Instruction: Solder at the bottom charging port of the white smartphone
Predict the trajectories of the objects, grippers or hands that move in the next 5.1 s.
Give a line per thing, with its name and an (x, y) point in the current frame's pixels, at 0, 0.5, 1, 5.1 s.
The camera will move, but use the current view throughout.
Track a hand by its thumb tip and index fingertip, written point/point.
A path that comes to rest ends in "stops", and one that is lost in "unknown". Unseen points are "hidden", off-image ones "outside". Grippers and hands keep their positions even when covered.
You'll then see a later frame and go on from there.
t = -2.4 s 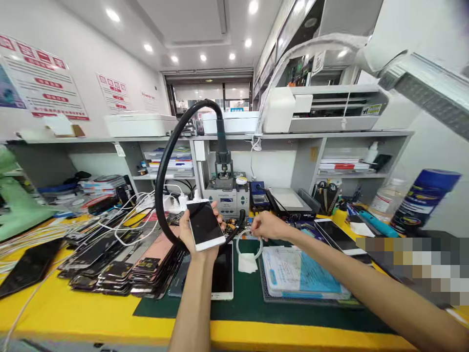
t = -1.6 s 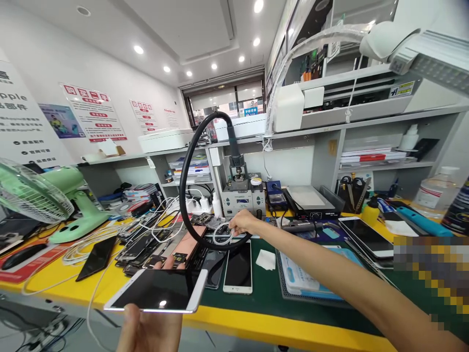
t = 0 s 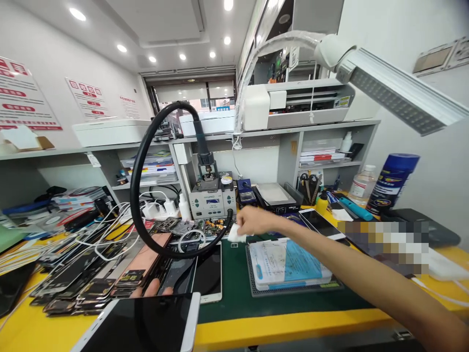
white smartphone: hidden hidden (237, 255) (264, 233)
small white wipe: (236, 234) (256, 216) hidden hidden
right hand: (235, 233)/(235, 229) (254, 214)/(255, 210) (268, 268)/(239, 226) (328, 257)/(321, 259)

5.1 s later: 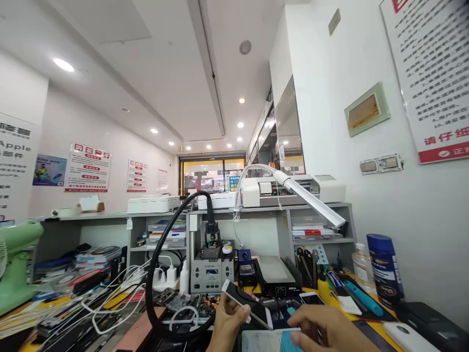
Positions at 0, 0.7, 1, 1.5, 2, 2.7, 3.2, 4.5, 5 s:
white smartphone: (248, 304) (246, 300) (243, 294) (245, 294) (245, 298) (243, 296) (231, 283) stops
left hand: (246, 303)/(238, 277) (248, 303)/(240, 277) (247, 301)/(238, 273) (251, 307)/(245, 277) (253, 318)/(249, 299) (250, 315)/(242, 289) (230, 289)/(223, 269) stops
right hand: (284, 321)/(285, 329) (245, 293)/(234, 270) (240, 294)/(228, 272) (241, 295)/(232, 277) (238, 301)/(229, 278) (237, 301)/(229, 279) (256, 296)/(241, 277) (255, 307)/(243, 285) (257, 305)/(243, 291)

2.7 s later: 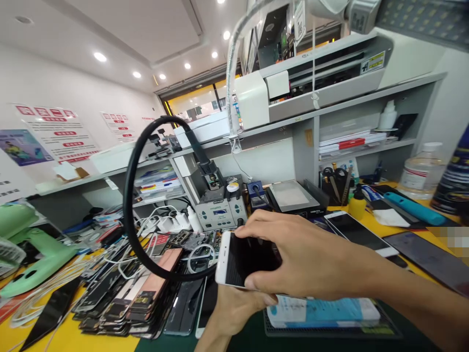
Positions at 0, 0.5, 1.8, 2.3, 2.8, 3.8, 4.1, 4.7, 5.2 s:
white smartphone: (260, 264) (238, 250) (239, 252) (241, 250) (240, 248) (202, 252) (197, 257) (193, 261) (191, 262)
left hand: (277, 295)/(258, 243) (238, 263)/(226, 225) (242, 266)/(226, 227) (244, 261)/(228, 225) (229, 245)/(231, 224) (178, 246)/(207, 219) (170, 250)/(201, 218) (166, 258)/(195, 217) (164, 255)/(194, 217)
right hand: (252, 283)/(234, 243) (285, 276)/(254, 236) (284, 284)/(259, 241) (287, 279)/(260, 250) (267, 267)/(253, 244) (226, 268)/(216, 278) (221, 275)/(208, 282) (222, 281)/(212, 277) (215, 282)/(203, 279)

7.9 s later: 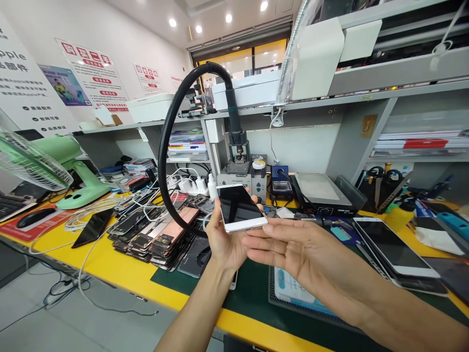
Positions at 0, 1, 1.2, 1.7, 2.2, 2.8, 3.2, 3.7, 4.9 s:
left hand: (220, 196)/(248, 188) (224, 198)/(250, 192) (223, 197)/(249, 190) (222, 198)/(246, 189) (235, 204)/(224, 186) (240, 207)/(225, 190) (240, 207)/(225, 190) (239, 207)/(227, 189) (230, 198)/(240, 189)
right hand: (258, 225)/(249, 226) (262, 222)/(250, 228) (262, 225)/(253, 231) (260, 227)/(253, 231) (269, 208)/(258, 211) (272, 215)/(264, 210) (274, 211)/(265, 209) (276, 208)/(262, 207) (280, 206)/(265, 212)

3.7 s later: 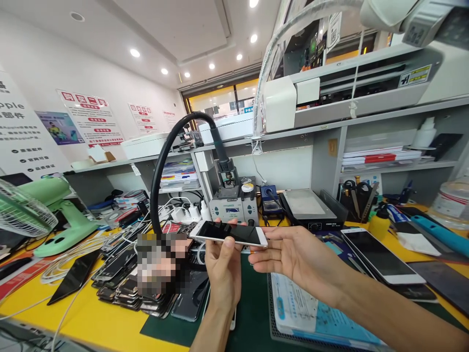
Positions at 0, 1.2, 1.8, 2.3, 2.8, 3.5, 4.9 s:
white smartphone: (229, 234) (233, 233) (233, 232) (234, 234) (234, 234) (238, 237) (262, 241)
left hand: (228, 235)/(217, 218) (220, 227)/(229, 217) (220, 227)/(231, 217) (218, 228)/(230, 219) (216, 228)/(230, 218) (236, 245)/(230, 216) (232, 259)/(242, 243)
right hand: (262, 232)/(249, 233) (265, 230)/(251, 238) (264, 233)/(253, 238) (263, 231)/(248, 235) (262, 237)/(252, 240) (250, 274)/(249, 230) (285, 241)/(265, 224)

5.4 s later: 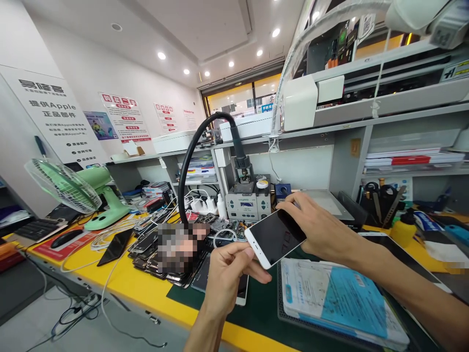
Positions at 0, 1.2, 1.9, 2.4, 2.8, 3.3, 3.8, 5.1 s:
white smartphone: (278, 236) (270, 209) (262, 212) (260, 213) (260, 213) (263, 215) (273, 221) (270, 219)
left hand: (256, 247)/(265, 257) (272, 212)/(268, 207) (263, 214)/(260, 209) (262, 215)/(259, 209) (262, 216)/(259, 208) (264, 218)/(259, 205) (271, 225)/(265, 207) (271, 220)/(268, 205)
right hand: (306, 232)/(278, 215) (280, 219)/(278, 229) (274, 227)/(263, 222) (273, 231)/(262, 223) (275, 228)/(264, 228) (275, 220)/(264, 219) (287, 210)/(273, 207) (279, 224)/(263, 211)

